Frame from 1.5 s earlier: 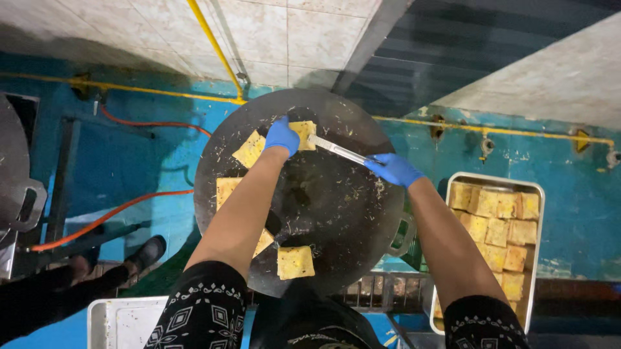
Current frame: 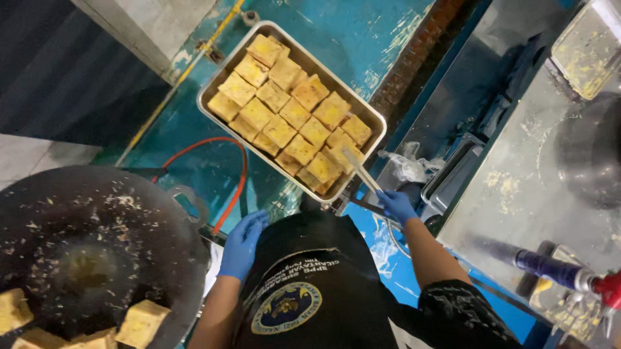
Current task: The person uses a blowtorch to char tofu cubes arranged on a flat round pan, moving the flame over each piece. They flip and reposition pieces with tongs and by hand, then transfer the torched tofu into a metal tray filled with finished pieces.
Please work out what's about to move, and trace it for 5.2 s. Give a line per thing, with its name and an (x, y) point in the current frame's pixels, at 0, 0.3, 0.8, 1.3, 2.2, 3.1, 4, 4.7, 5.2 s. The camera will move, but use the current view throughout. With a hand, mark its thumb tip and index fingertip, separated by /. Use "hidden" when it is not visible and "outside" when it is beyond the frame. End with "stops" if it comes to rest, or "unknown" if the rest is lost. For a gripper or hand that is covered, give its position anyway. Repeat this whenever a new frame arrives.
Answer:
metal tongs: (364, 174) (357, 162) (368, 161) (355, 143) outside (14, 309) (31, 304) (360, 170) (385, 134)
yellow tofu square: (12, 310) (12, 310) (12, 310) (12, 310) (14, 305) (26, 296) (25, 292) (345, 143) (355, 130)
left hand: (259, 226)/(264, 216) (293, 213)/(295, 203) (307, 215)/(308, 204) (251, 247)/(253, 236) outside outside outside (227, 261)/(230, 249) (323, 255)/(321, 247)
right hand: (371, 186)/(372, 196) (365, 169)/(366, 176) (378, 169)/(387, 174) (361, 156)/(367, 161) outside (22, 307)/(35, 289) (53, 303)/(55, 287) (374, 184)/(379, 178) (399, 138)/(399, 132)

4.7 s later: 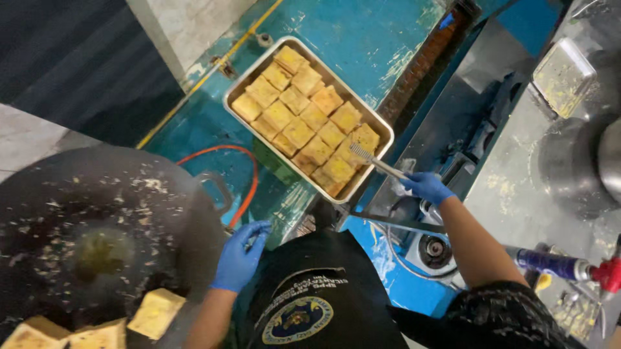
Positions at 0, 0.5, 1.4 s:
metal tongs: (380, 165) (399, 137) (392, 126)
yellow tofu square: (362, 143) (381, 129) (372, 132)
left hand: (263, 237)/(265, 227) (350, 239)/(347, 233) (373, 224)/(365, 217)
right hand: (395, 176)/(396, 173) (413, 139)/(411, 136) (409, 124)/(404, 115)

